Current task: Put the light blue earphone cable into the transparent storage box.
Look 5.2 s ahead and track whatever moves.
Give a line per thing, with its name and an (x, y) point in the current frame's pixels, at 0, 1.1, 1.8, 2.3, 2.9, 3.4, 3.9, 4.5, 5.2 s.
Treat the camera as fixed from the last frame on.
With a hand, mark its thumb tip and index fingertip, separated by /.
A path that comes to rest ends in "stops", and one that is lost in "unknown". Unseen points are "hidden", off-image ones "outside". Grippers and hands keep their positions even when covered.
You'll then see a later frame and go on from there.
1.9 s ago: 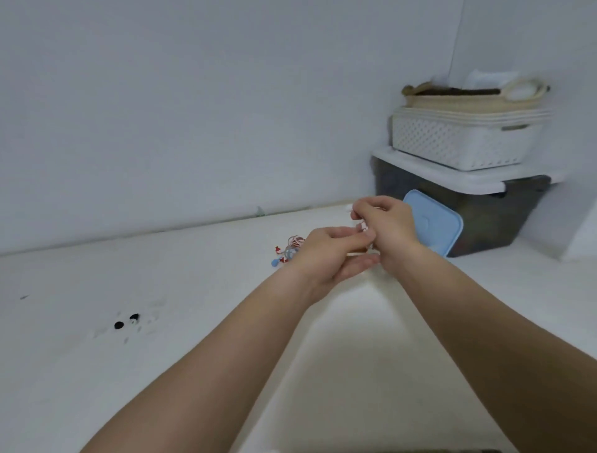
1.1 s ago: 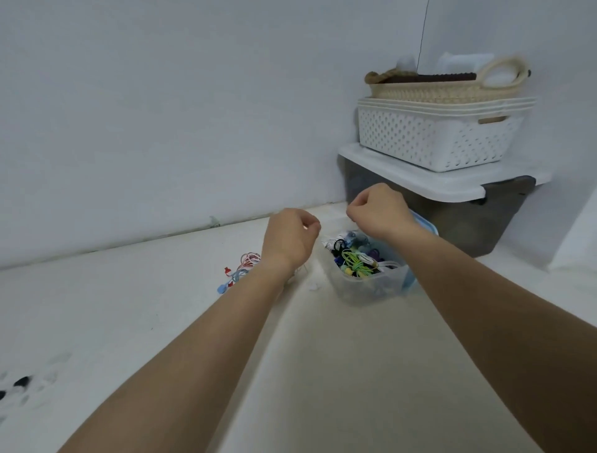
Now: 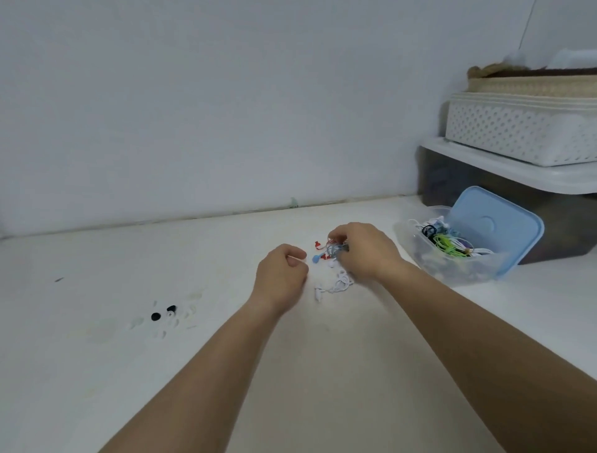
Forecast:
light blue earphone cable: (332, 250) (280, 225) (255, 293) (234, 286) (240, 290) (246, 289) (236, 287) (231, 289) (230, 293)
left hand: (300, 270)/(310, 260) (272, 234)/(285, 236) (237, 280)/(232, 271) (177, 249)/(187, 246) (191, 295)/(190, 294) (188, 261)/(190, 251) (198, 261)/(201, 251) (202, 266)/(204, 256) (205, 272)/(205, 263)
right hand: (346, 252)/(328, 238) (282, 206)/(281, 208) (250, 273)/(235, 259) (227, 250)/(221, 253) (228, 260)/(219, 262) (232, 258)/(225, 255) (225, 257)/(220, 250) (218, 257)/(216, 254) (219, 264)/(213, 267)

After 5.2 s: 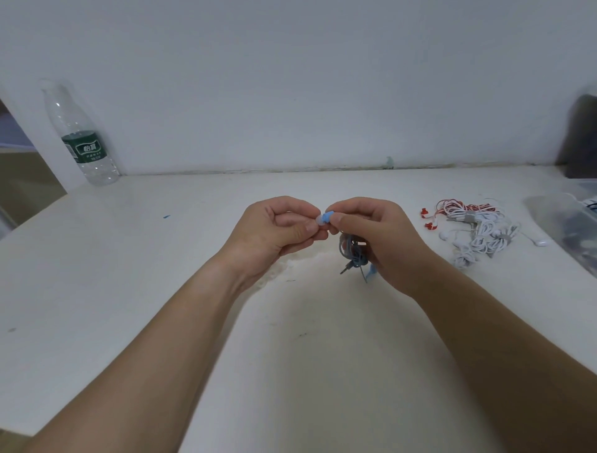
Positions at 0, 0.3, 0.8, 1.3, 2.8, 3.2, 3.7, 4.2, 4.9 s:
light blue earphone cable: (355, 252) (356, 257) (359, 254) (358, 256) (362, 258) (359, 256) (362, 246) (382, 227) (381, 240)
left hand: (319, 226)/(319, 216) (322, 233)/(319, 222) (319, 234)/(318, 222) (318, 234)/(318, 222) (321, 227)/(322, 222) (320, 223)/(325, 221) (310, 220)/(328, 218) (356, 279)/(367, 260) (348, 258)/(346, 251)
right hand: (331, 219)/(324, 222) (333, 227)/(323, 228) (331, 223)/(328, 223) (332, 227)/(327, 226) (334, 223)/(327, 224) (334, 222)/(327, 222) (346, 200)/(335, 202) (379, 171)/(373, 177) (372, 202)/(372, 203)

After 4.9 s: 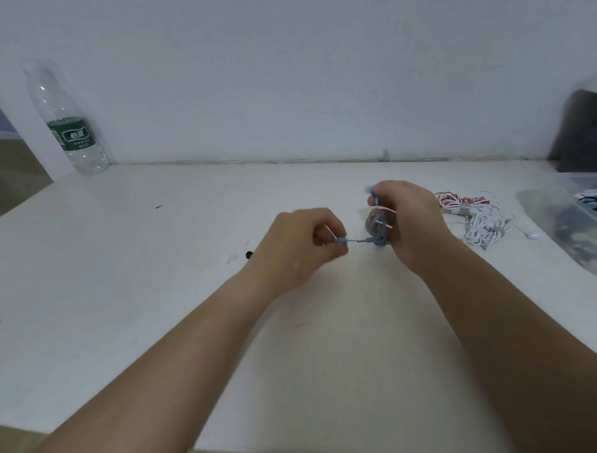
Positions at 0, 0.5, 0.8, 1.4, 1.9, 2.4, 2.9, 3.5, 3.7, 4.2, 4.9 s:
light blue earphone cable: (378, 232) (354, 241) (338, 237) (341, 234) (347, 241) (351, 242) (352, 242) (361, 246) stops
left hand: (344, 249)/(342, 242) (331, 229)/(330, 219) (323, 220)/(323, 213) (291, 243)/(293, 247) (304, 215)/(305, 210) (309, 215)/(313, 204) (315, 217)/(317, 206) (319, 217)/(322, 209) stops
right hand: (369, 193)/(369, 195) (348, 206)/(338, 202) (323, 215)/(321, 216) (333, 209)/(333, 210) (332, 211)/(328, 209) stops

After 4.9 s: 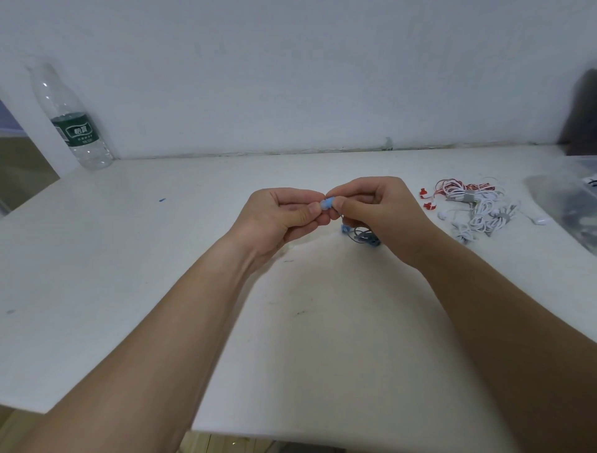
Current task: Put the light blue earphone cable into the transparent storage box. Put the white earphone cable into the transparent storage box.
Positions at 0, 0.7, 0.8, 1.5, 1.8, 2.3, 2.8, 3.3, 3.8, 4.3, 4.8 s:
light blue earphone cable: (362, 235) (362, 236) (362, 236) (358, 233) (361, 235) (359, 233) (357, 231) (399, 212) outside outside outside
left hand: (318, 210)/(324, 201) (319, 208)/(325, 201) (320, 210)/(325, 202) (321, 207)/(324, 199) (322, 206)/(325, 200) (324, 200)/(326, 190) (322, 212)/(330, 202) (357, 184)/(352, 194) outside outside (468, 200)/(484, 199)
right hand: (335, 202)/(330, 199) (335, 203)/(328, 200) (335, 203)/(329, 200) (331, 200)/(329, 197) (338, 200)/(328, 198) (338, 195)/(347, 197) (343, 243)/(333, 217) (381, 195)/(380, 195) outside outside (567, 187)/(539, 182)

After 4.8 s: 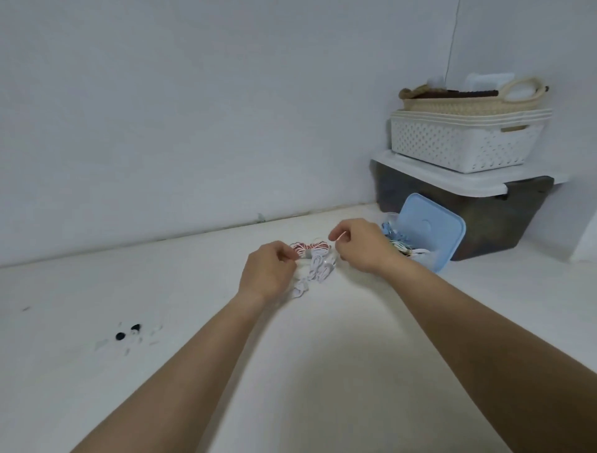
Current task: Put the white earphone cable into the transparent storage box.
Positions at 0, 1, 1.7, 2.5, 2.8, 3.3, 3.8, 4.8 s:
white earphone cable: (298, 289) (262, 274) (213, 307) (223, 294) (204, 305) stops
left hand: (289, 262)/(299, 259) (257, 284)/(260, 275) (191, 300)/(191, 285) (138, 275)/(142, 271) (134, 310)/(136, 313) (155, 326)/(153, 328) (165, 292)/(163, 280) (168, 292)/(166, 281)
right hand: (343, 243)/(329, 241) (260, 283)/(247, 266) (192, 289)/(190, 278) (205, 267)/(201, 269) (183, 281)/(179, 281) (180, 287)/(176, 288) (182, 288)/(179, 287) (184, 288)/(183, 281)

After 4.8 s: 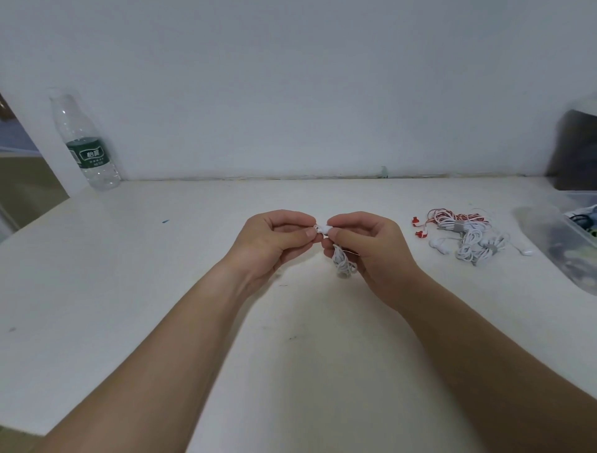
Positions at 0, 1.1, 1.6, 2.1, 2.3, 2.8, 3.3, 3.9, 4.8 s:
white earphone cable: (342, 261) (348, 264) (352, 269) (351, 267) (349, 263) (346, 261) (353, 266) (342, 277) (338, 263)
left hand: (313, 235)/(313, 223) (319, 242)/(320, 230) (319, 251)/(319, 240) (320, 247)/(320, 236) (320, 232)/(321, 231) (329, 238)/(328, 231) (313, 235)/(312, 232) (277, 270)/(286, 268) (313, 238)/(312, 226)
right hand: (330, 235)/(329, 227) (329, 239)/(328, 233) (333, 246)/(328, 239) (332, 242)/(328, 234) (337, 236)/(332, 228) (347, 228)/(340, 222) (335, 240)/(331, 234) (324, 254)/(318, 246) (332, 239)/(326, 228)

